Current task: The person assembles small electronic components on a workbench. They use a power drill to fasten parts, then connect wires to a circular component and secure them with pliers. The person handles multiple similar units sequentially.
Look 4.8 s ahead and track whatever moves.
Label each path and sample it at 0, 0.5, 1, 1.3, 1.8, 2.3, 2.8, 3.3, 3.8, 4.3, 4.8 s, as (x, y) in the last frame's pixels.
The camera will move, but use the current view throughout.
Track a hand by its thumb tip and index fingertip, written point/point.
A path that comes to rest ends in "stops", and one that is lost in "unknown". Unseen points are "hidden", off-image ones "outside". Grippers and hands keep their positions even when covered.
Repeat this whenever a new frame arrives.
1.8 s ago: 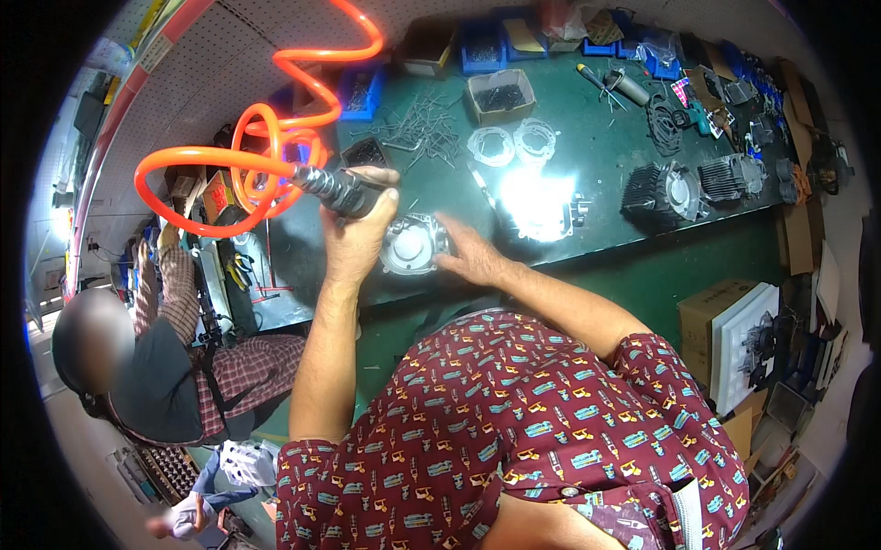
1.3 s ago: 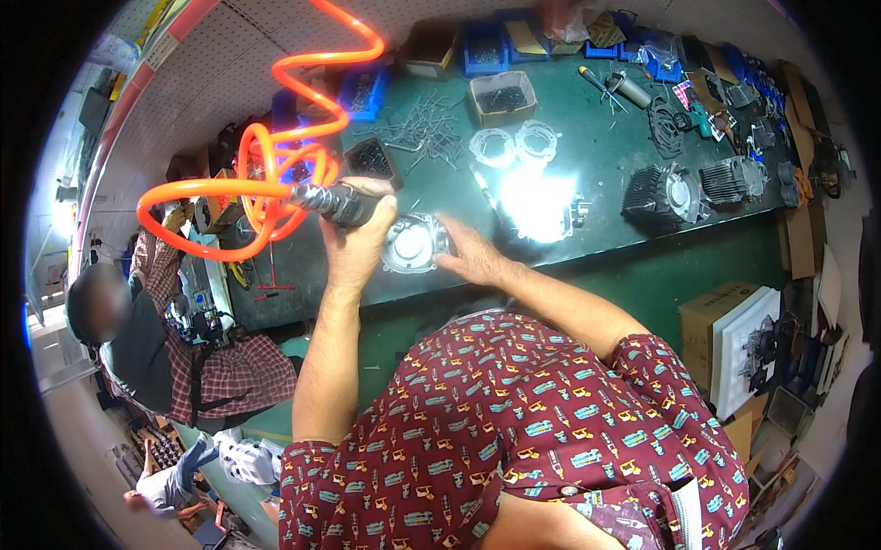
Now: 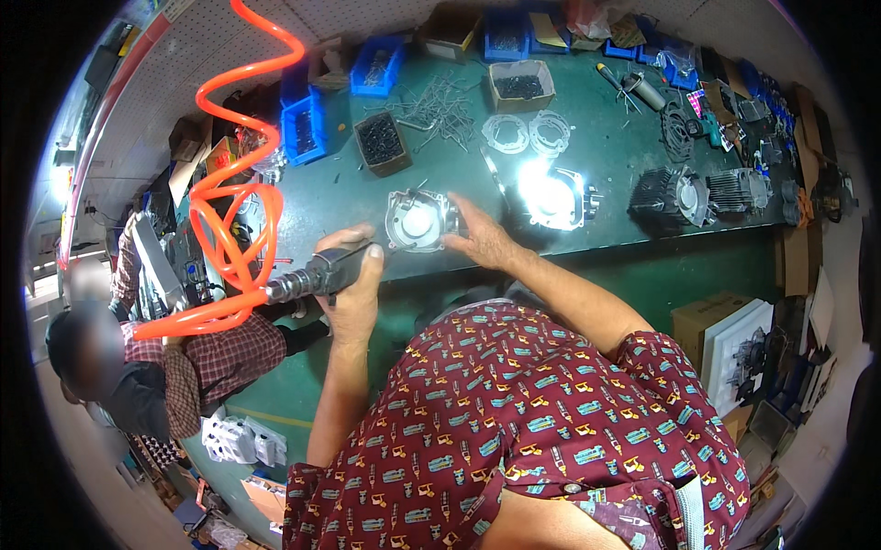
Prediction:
black pneumatic screwdriver: (330, 271) (348, 277) (322, 281) (319, 269) (327, 218) (323, 207) (333, 211) (344, 238) (366, 260) (363, 260) (295, 291)
left hand: (376, 250)/(355, 233) (396, 254)/(380, 246) (361, 254)/(336, 237) (350, 241)/(326, 229) (365, 210)/(352, 194) (367, 201)/(355, 183) (377, 205)/(366, 195) (386, 221)/(366, 202) (409, 243)/(388, 227) (404, 245)/(385, 228) (338, 263)/(311, 247)
right hand: (445, 241)/(454, 192) (446, 243)/(453, 195) (445, 239)/(451, 191) (445, 240)/(453, 192) (447, 238)/(452, 190) (449, 242)/(455, 193) (449, 241)/(454, 192) (454, 242)/(457, 190) (459, 242)/(458, 189) (457, 243)/(456, 193) (478, 236)/(478, 201)

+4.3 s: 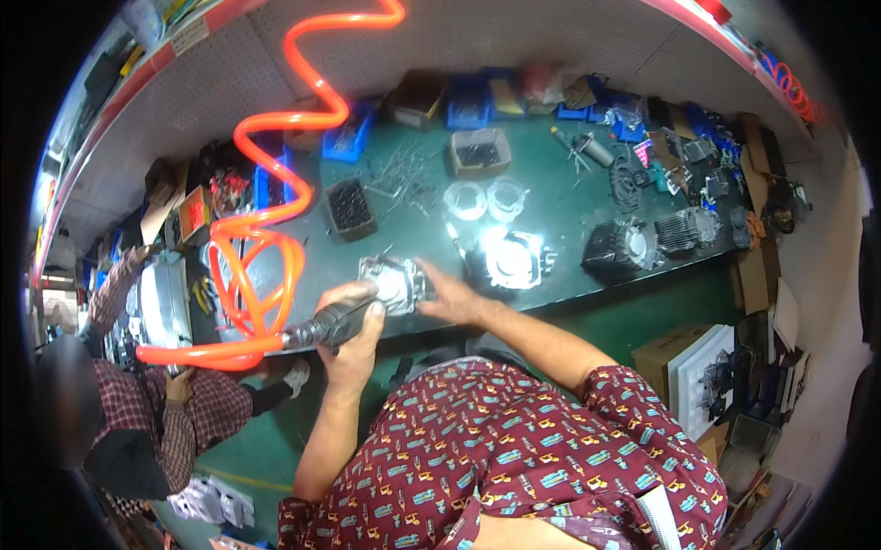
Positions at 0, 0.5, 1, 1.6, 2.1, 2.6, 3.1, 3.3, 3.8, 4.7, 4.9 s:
black pneumatic screwdriver: (339, 322) (276, 348) (258, 375) (230, 382) (197, 339) (186, 286) (203, 280) (205, 286) (211, 312) (178, 310) (174, 303)
left hand: (377, 308)/(360, 291) (317, 324)/(291, 308) (288, 348)/(263, 338) (253, 360)/(236, 354) (216, 323)/(202, 316) (169, 275)/(168, 271) (182, 267)/(181, 264) (184, 273)/(184, 270) (189, 302)/(191, 298) (158, 309)/(160, 301) (155, 301)/(157, 292)
right hand: (420, 306)/(419, 258) (441, 299)/(440, 265) (427, 262)/(421, 251) (327, 255)/(322, 253) (326, 247)/(323, 245) (330, 243)/(328, 237) (343, 236)/(338, 229) (340, 246)/(337, 239) (318, 241)/(310, 229) (291, 197)/(292, 196) (292, 181)/(293, 184)

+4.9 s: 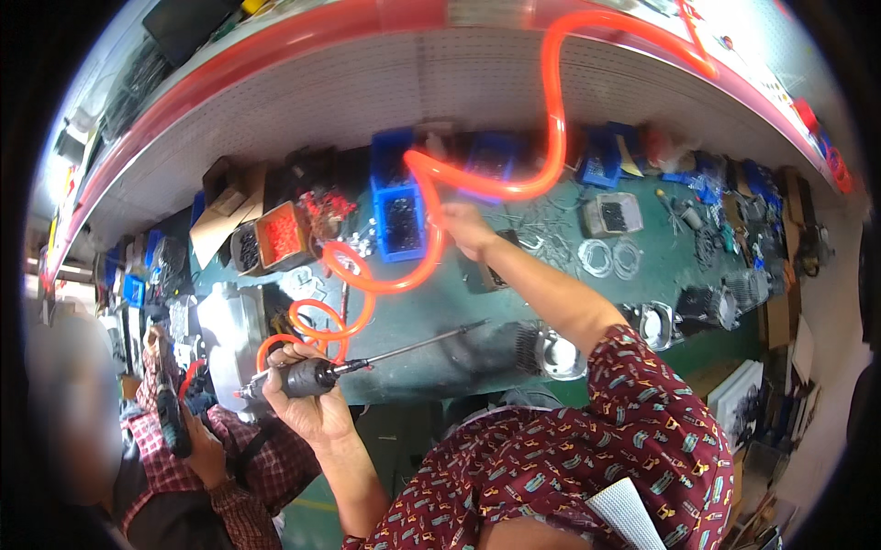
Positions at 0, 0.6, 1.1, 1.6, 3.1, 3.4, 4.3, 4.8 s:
black pneumatic screwdriver: (306, 378) (393, 362) (479, 406) (508, 419) (465, 401) (466, 400) (474, 397) (471, 393)
small metal clip: hidden (574, 330) (623, 359) (636, 369) (608, 358) (616, 365) stops
left hand: (271, 375)/(272, 362) (357, 352)/(358, 336) (452, 404)/(449, 380) (485, 421)/(483, 401) (437, 391)/(439, 377) (441, 391)/(439, 379) (449, 388)/(445, 376) (444, 382)/(441, 370)
right hand: (429, 218)/(427, 220) (587, 334)/(575, 321) (635, 359)/(621, 346) (649, 369)/(634, 356) (631, 364)/(615, 348) (638, 358)/(619, 355) (624, 369)/(614, 349) (630, 365)/(620, 354)

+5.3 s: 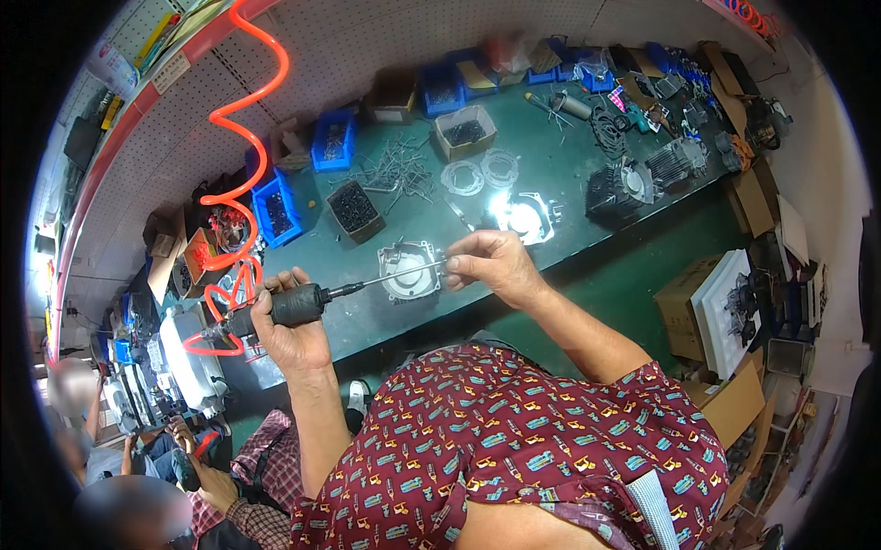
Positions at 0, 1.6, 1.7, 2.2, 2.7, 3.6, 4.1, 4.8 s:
black pneumatic screwdriver: (295, 305) (390, 259) (397, 258) (420, 259) (412, 261) (466, 118) (481, 124) (420, 278)
left hand: (263, 294)/(264, 288) (422, 260)/(412, 236) (428, 259)/(419, 235) (445, 261)/(441, 247) (437, 260)/(427, 251) (493, 149)/(487, 137) (506, 159)/(502, 145) (432, 290)/(428, 273)
right hand: (453, 262)/(447, 256) (429, 245)/(419, 230) (427, 245)/(418, 232) (414, 248)/(405, 237) (413, 234)/(409, 240) (452, 213)/(441, 215) (465, 224)/(455, 225) (417, 277)/(421, 255)

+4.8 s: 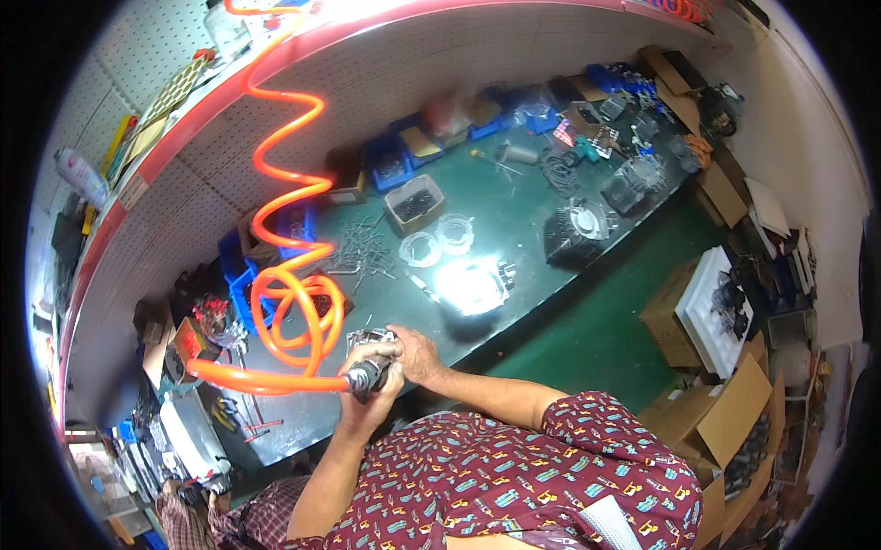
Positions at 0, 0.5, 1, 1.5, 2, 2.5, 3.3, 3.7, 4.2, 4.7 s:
black pneumatic screwdriver: (369, 374) (367, 386) (346, 394) (218, 376) (285, 375) (284, 367) stops
finned metal lamp housing: (369, 344) (369, 344) (369, 344) (369, 344) (369, 344) (369, 344) (369, 344) (319, 371) (350, 368) (356, 365)
small red T-handle wrench: hidden hidden hidden hidden (247, 419) (252, 421) (260, 422) (259, 415) (335, 398) (348, 366)
left hand: (397, 368)/(389, 354) (393, 369)/(381, 363) (396, 369)/(383, 358) (288, 359)/(277, 344) (304, 385)/(297, 379) (294, 367)/(284, 362) (272, 432)/(276, 440) (257, 425)/(258, 421) (352, 399)/(352, 393) (363, 374)/(370, 373)
right hand: (390, 348)/(391, 326) (390, 340)/(385, 327) (392, 339)/(387, 325) (407, 334)/(399, 324) (408, 339)/(400, 328) (413, 338)/(407, 328) (421, 339)/(413, 327) (396, 357)/(394, 326) (395, 385)/(379, 329) (392, 378)/(371, 331)

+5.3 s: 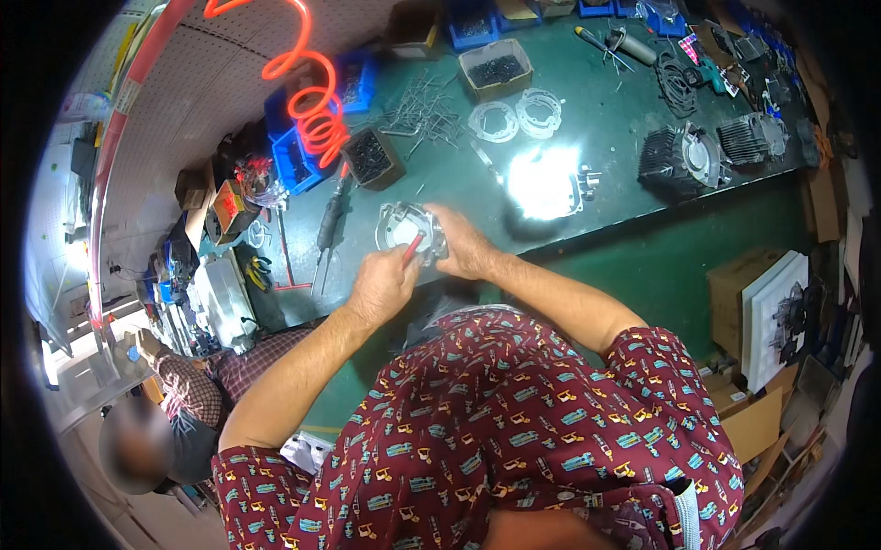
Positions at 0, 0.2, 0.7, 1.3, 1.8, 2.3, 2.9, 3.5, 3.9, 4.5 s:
wire bundle with blue tape and white connectors: hidden hidden hidden hidden (765, 113) (765, 113) (765, 113) (777, 107) (781, 97) (800, 91)
left hand: (419, 260)/(410, 259) (418, 261)/(410, 262) (291, 221)/(293, 229) (414, 92)/(419, 85) (730, 255)/(733, 252) (775, 172)/(782, 163) (726, 108)/(720, 99) (711, 124)/(702, 117) (709, 122)/(696, 113) (794, 115)/(779, 102)
right hand: (438, 257)/(428, 204) (434, 257)/(425, 207) (435, 251)/(424, 192) (622, 287)/(627, 279) (653, 368)/(651, 370) (748, 245)/(748, 240) (761, 134)/(765, 129) (765, 113)/(763, 114) (771, 102)/(767, 102) (789, 95)/(786, 94)

